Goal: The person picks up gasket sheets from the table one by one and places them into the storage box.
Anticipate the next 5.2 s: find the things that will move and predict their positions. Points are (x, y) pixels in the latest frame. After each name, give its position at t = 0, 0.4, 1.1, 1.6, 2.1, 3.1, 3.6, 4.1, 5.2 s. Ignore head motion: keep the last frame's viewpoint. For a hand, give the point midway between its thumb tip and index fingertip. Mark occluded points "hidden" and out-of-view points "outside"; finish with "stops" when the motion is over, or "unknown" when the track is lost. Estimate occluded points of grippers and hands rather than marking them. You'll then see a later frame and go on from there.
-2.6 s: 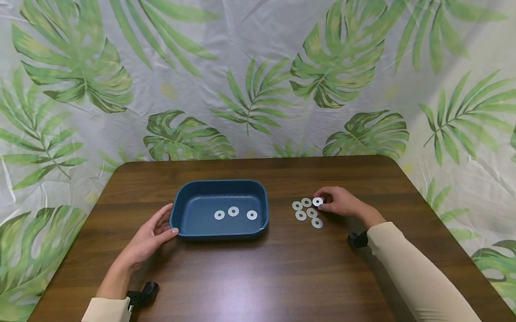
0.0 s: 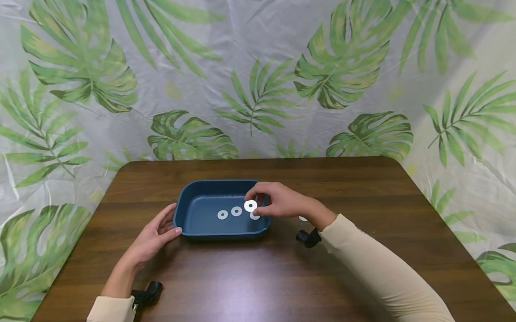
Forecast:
silver ring gasket: (251, 206) (246, 209) (246, 228) stops
right hand: (253, 208) (248, 208) (280, 196) (309, 198) (319, 200) (311, 202) (313, 201) (312, 201) (310, 195)

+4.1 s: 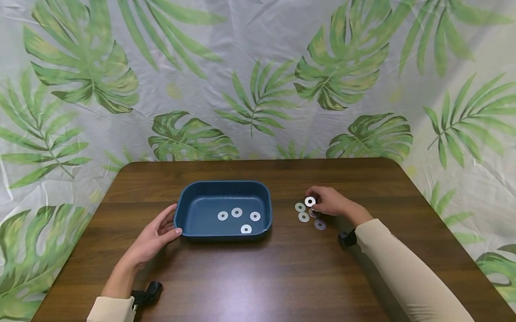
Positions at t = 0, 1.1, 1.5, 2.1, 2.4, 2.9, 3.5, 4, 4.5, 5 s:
silver ring gasket: (310, 201) (307, 194) (300, 192) (283, 195) (275, 193) (262, 190) (255, 189) (253, 208) stops
right hand: (312, 202) (310, 196) (302, 194) (285, 195) (277, 195) (264, 191) (258, 189) (257, 186) (281, 188) (306, 203)

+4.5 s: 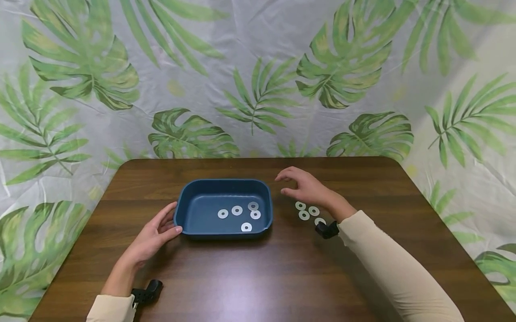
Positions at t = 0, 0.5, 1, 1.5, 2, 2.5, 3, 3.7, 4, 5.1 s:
silver ring gasket: (320, 222) (320, 222) (320, 222) (320, 222) (320, 223) (320, 221) (320, 222) (319, 216) (315, 201) (271, 189)
right hand: (282, 186) (306, 202) (324, 212) (326, 219) (323, 222) (323, 220) (321, 221) (320, 216) (317, 203) (272, 192)

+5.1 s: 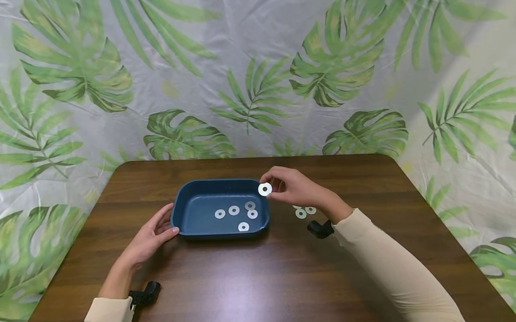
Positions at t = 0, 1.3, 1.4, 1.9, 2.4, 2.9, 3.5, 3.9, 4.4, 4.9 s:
silver ring gasket: (265, 189) (231, 202) (231, 203) (250, 227) stops
right hand: (268, 191) (234, 202) (233, 204) (234, 208) (256, 199) (294, 189) (314, 195) (316, 202) (315, 207) (314, 209)

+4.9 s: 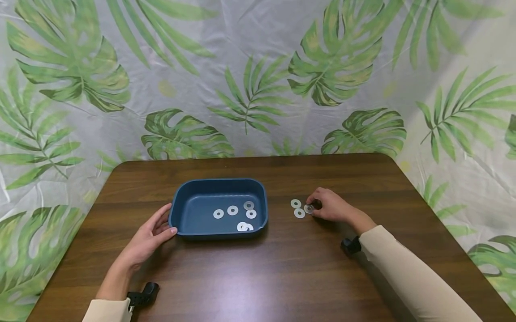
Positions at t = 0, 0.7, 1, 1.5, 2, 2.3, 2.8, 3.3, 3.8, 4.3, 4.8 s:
silver ring gasket: (309, 208) (309, 208) (309, 208) (308, 208) (308, 204) (304, 195) (293, 187) (275, 186) (248, 189) (234, 196) (235, 218)
right hand: (313, 208) (312, 207) (310, 208) (310, 208) (311, 204) (306, 196) (296, 188) (278, 187) (251, 190) (237, 197) (238, 193)

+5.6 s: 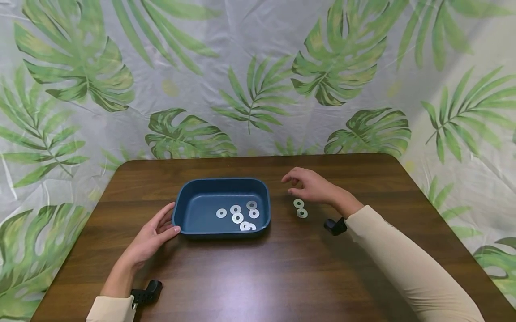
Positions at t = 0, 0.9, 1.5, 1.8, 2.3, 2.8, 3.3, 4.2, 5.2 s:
silver ring gasket: (299, 203) (299, 203) (300, 204) (303, 201) (305, 199) (306, 198) (306, 199) (296, 189) (267, 179)
right hand: (288, 187) (301, 197) (301, 202) (306, 199) (308, 199) (306, 198) (307, 199) (298, 190) (269, 180)

